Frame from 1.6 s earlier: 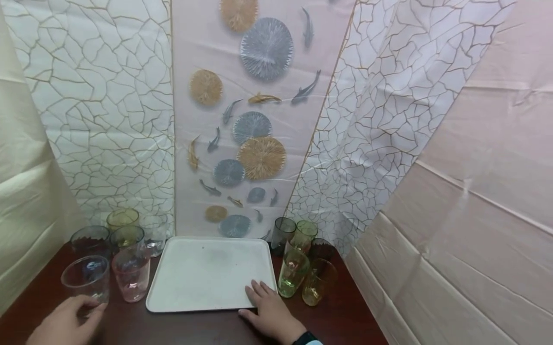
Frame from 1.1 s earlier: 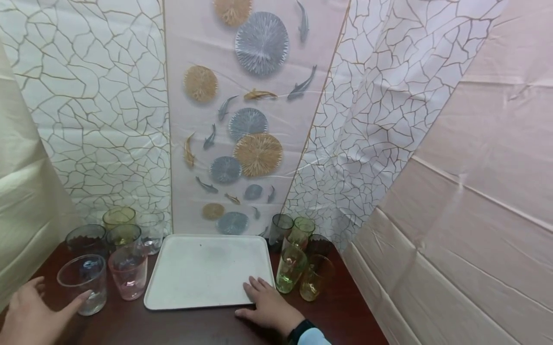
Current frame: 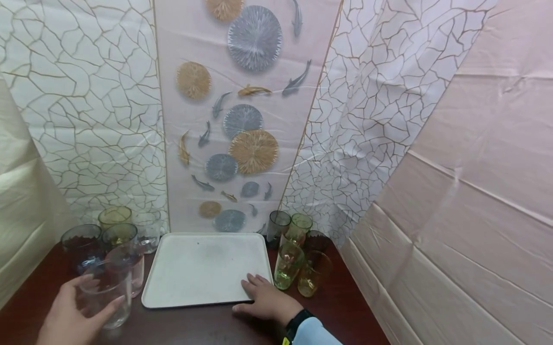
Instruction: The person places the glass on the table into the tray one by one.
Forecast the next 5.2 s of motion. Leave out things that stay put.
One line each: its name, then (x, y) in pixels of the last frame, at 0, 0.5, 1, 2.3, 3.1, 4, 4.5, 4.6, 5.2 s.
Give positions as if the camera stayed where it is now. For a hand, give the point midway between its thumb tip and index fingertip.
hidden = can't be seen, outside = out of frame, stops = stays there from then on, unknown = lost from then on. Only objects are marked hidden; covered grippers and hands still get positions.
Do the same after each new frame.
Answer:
clear glass: (107, 293) (173, 257) (178, 233) (179, 225) stops
pink glass: (129, 265) (129, 265) (129, 265) (129, 265) (129, 265) (127, 268) (128, 264) (131, 261) (168, 241)
left hand: (114, 286) (178, 253) (183, 224) (184, 222) (133, 276) (132, 265) (136, 262) (139, 259) (175, 238)

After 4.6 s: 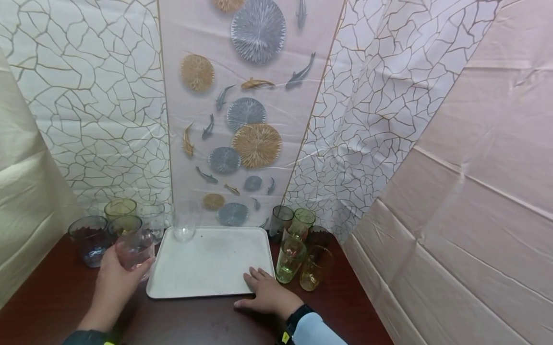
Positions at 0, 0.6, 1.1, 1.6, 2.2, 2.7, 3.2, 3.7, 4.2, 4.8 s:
pink glass: (136, 252) (172, 234) (178, 236) stops
blue glass: (90, 241) (90, 241) (90, 241) (90, 241) (90, 241) (90, 241) (89, 238) (89, 238) (80, 249) (137, 256)
left hand: (143, 250) (178, 231) (184, 233) (184, 234) (161, 247) (93, 246) (90, 238) (91, 238) (84, 250) (143, 256)

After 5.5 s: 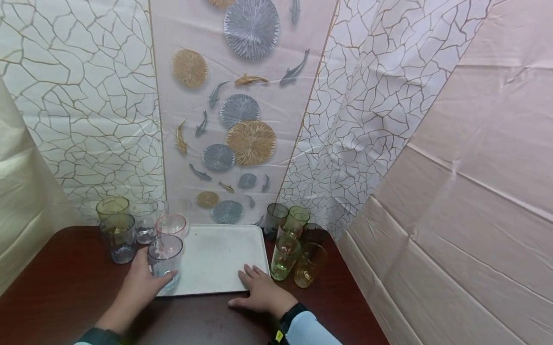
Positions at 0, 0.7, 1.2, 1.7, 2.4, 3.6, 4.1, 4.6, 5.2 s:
yellow glass: (309, 265) (309, 265) (309, 265) (309, 265) (309, 265) (310, 265) (308, 273) (256, 268) (212, 233)
left hand: (170, 259) (162, 266) (164, 275) unknown

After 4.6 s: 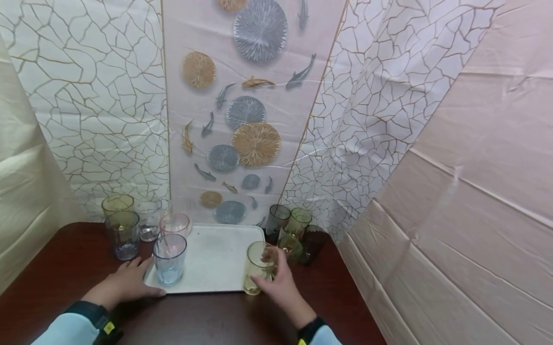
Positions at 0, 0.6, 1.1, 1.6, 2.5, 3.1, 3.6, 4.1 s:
yellow glass: (258, 267) (215, 232) (211, 214) (209, 213) (205, 218) (205, 213) stops
right hand: (265, 259) (223, 224) (220, 206) (217, 205) (215, 211) (239, 244) (272, 273) (296, 262)

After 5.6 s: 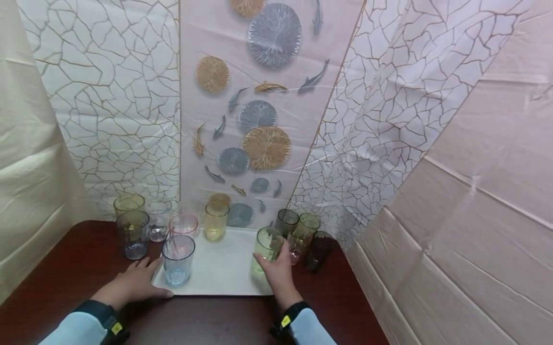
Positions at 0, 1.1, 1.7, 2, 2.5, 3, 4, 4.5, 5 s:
green glass: (266, 250) (215, 233) (212, 238) (212, 238) (207, 234) stops
right hand: (272, 242) (221, 227) (217, 232) (218, 233) (233, 240) (274, 255) (329, 242) (329, 242) (327, 247)

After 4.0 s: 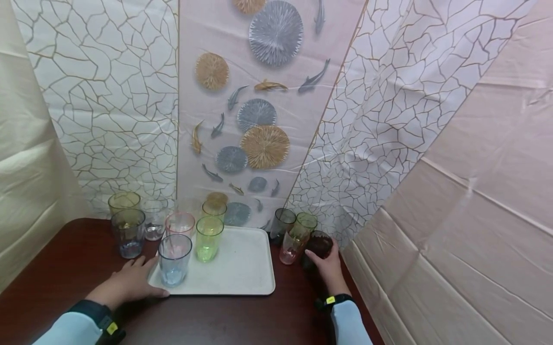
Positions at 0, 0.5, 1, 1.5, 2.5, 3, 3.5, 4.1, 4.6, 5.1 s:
dark gray glass: (316, 249) (316, 249) (318, 258) (283, 262) (213, 256) (206, 262) stops
right hand: (326, 241) (326, 242) (324, 246) (286, 251) (217, 246) (212, 253) (212, 254) (270, 249) (304, 245) (301, 236)

